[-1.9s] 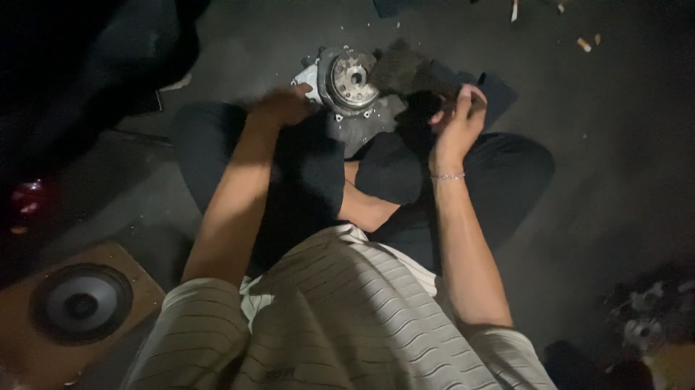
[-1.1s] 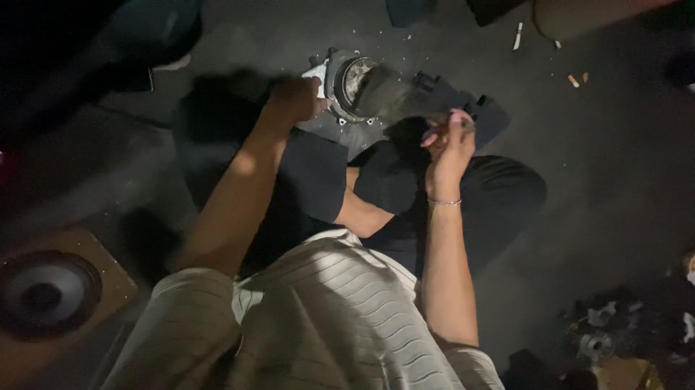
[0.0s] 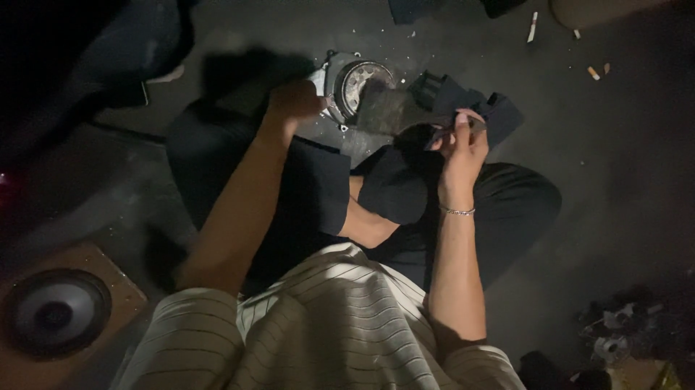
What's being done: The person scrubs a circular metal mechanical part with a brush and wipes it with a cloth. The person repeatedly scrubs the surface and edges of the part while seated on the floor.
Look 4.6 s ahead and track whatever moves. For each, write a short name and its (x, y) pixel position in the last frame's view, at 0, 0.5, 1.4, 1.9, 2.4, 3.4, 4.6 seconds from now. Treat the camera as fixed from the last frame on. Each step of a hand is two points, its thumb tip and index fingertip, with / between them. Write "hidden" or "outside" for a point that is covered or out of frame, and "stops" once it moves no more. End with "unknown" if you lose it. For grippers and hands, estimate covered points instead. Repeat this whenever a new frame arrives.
wide flat paintbrush: (404, 114) (427, 99) (443, 89) (393, 85) (371, 104) (429, 87) (425, 86)
left hand: (325, 100)/(314, 110) (321, 106)/(308, 107) (327, 97)/(316, 98) (327, 86)/(321, 91) (321, 86)/(315, 86) (323, 86)/(315, 93) (320, 88)/(315, 101)
right hand: (469, 112)/(463, 116) (485, 114)/(478, 113) (494, 112)/(486, 109) (447, 109)/(444, 103) (425, 110)/(421, 103) (478, 108)/(475, 103) (476, 107)/(474, 101)

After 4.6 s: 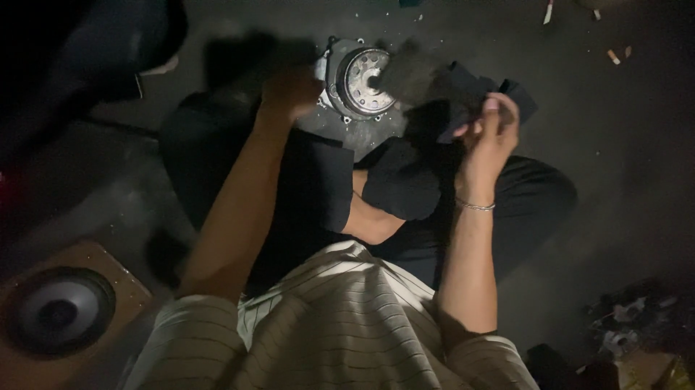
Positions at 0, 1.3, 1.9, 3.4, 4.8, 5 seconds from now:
wide flat paintbrush: (432, 80) (449, 101) (449, 104) (429, 85) (423, 82) (437, 89)
left hand: (320, 80)/(316, 94) (332, 75)/(321, 77) (328, 72)/(322, 74) (325, 78)/(322, 65) (331, 49)/(319, 47) (413, 102)/(423, 53)
right hand: (487, 103)/(484, 96) (489, 108)/(483, 104) (477, 111)/(471, 106) (488, 103)/(481, 100) (528, 124)/(474, 90) (518, 126)/(464, 93)

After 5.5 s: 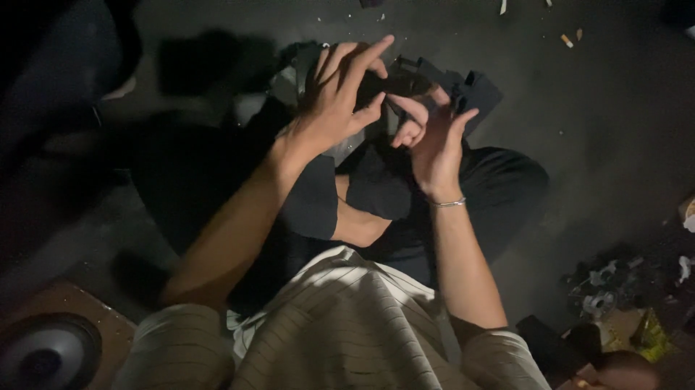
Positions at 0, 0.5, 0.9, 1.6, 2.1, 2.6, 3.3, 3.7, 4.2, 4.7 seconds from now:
wide flat paintbrush: (386, 82) (360, 74) (362, 71) (369, 75) (376, 78) (385, 78) (394, 72) (400, 75) (397, 81) (401, 97)
small dark blue cloth piece: (371, 3) (371, 3) (371, 3) hidden hidden hidden outside (466, 62) (441, 75) (450, 87)
bunch of dark cloth scraps: (462, 93) (450, 92) (448, 92) (475, 100) (480, 102) (480, 101) (490, 111) stops
circular metal mechanical part: (306, 85) (306, 85) (306, 85) (306, 85) (306, 85) (306, 85) (306, 85) (306, 85) (328, 86) (324, 89)
left hand: (381, 91)/(389, 45) (379, 85)/(365, 23) (380, 80)/(371, 15) (383, 84)/(378, 25) (387, 84)/(396, 44) (394, 81)/(401, 53) (400, 80)/(404, 57) (403, 89)/(414, 57) (404, 96)/(408, 53) (399, 113)/(420, 63)
right hand: (468, 110)/(424, 79) (436, 91)/(447, 87) (473, 84)/(478, 80) (528, 76)/(534, 93) (524, 99)/(528, 100) (489, 100)/(498, 73) (393, 5)/outside (495, 67)/(490, 66) (441, 116)/(437, 109) (430, 117)/(433, 103)

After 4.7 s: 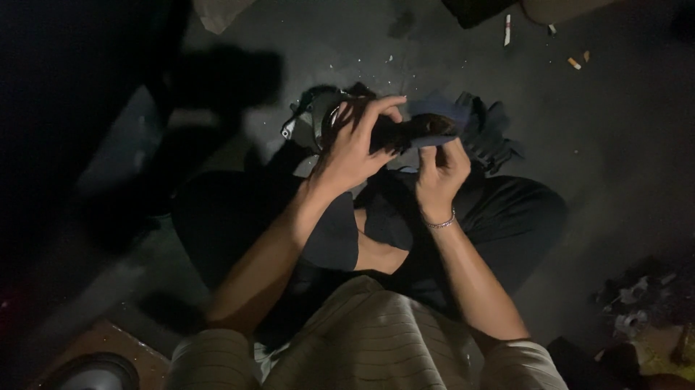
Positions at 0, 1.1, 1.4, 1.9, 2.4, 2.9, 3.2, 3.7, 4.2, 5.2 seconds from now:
wide flat paintbrush: (391, 132) (392, 129) (391, 131) (384, 129) (416, 101) (371, 130) (379, 105) (385, 111) (406, 108) (410, 114)
small dark blue cloth piece: (437, 121) (461, 152) (469, 189) (468, 193) (511, 161) (443, 153) (451, 139) (444, 142) (465, 146) (480, 151)
circular metal mechanical part: (321, 124) (343, 122) stops
left hand: (392, 145)/(405, 102) (351, 105)/(346, 88) (298, 109)/(291, 73) (277, 127)/(269, 118) (293, 127)/(286, 121) (288, 128)/(282, 120) (291, 129)/(277, 113) (286, 132)/(280, 130) (291, 124)/(287, 129) (292, 123)/(287, 115)
right hand: (424, 145)/(427, 131) (437, 122)/(448, 145) (446, 118)/(449, 147) (435, 117)/(436, 145) (467, 101)/(459, 114) (430, 110)/(429, 128) (441, 104)/(432, 112) (437, 102)/(433, 110) (466, 99)/(467, 120) (471, 103)/(467, 126)

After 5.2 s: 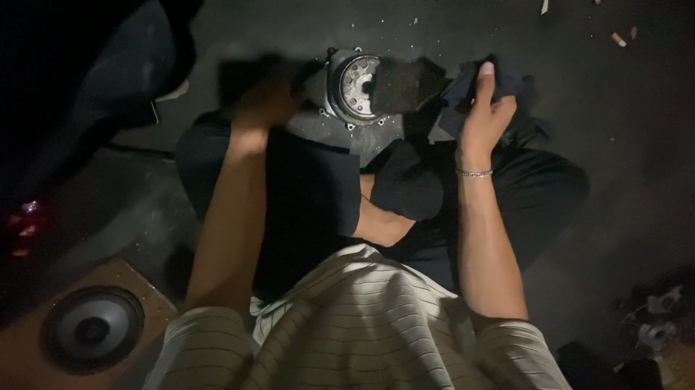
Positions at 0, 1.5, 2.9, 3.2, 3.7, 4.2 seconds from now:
wide flat paintbrush: (424, 85) (404, 85) (420, 68) (396, 83) (417, 64) (405, 70)
small dark blue cloth piece: (474, 91) (454, 86) (472, 87) (447, 89) (469, 84) (459, 85)
right hand: (488, 73)/(483, 99) (457, 72)/(456, 100) (481, 73)/(480, 79) (450, 74)/(447, 94) (476, 72)/(467, 96) (466, 72)/(459, 97)

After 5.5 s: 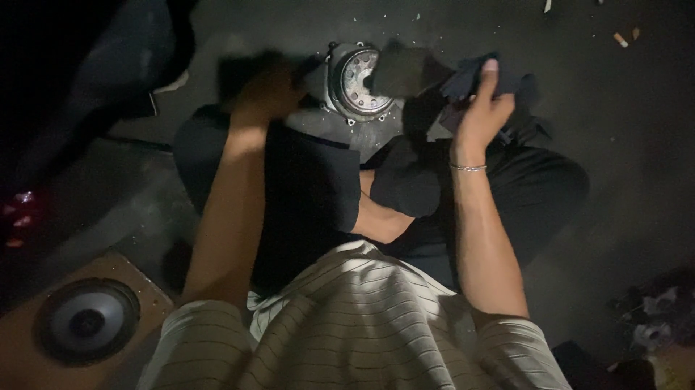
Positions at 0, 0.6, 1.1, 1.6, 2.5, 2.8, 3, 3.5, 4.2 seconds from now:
wide flat paintbrush: (424, 71) (410, 84) (405, 88) (419, 82) (441, 62) (398, 89) (428, 63) (413, 66) (396, 75)
small dark blue cloth piece: (476, 85) (466, 83) (456, 85) (471, 82) (490, 80) (452, 83) (481, 82) (467, 78) (447, 81)
right hand: (489, 69)/(484, 96) (483, 75)/(477, 97) (472, 73)/(464, 95) (484, 74)/(479, 98) (513, 72)/(501, 98) (465, 70)/(452, 100) (499, 69)/(478, 84) (476, 68)/(458, 96) (459, 69)/(447, 98)

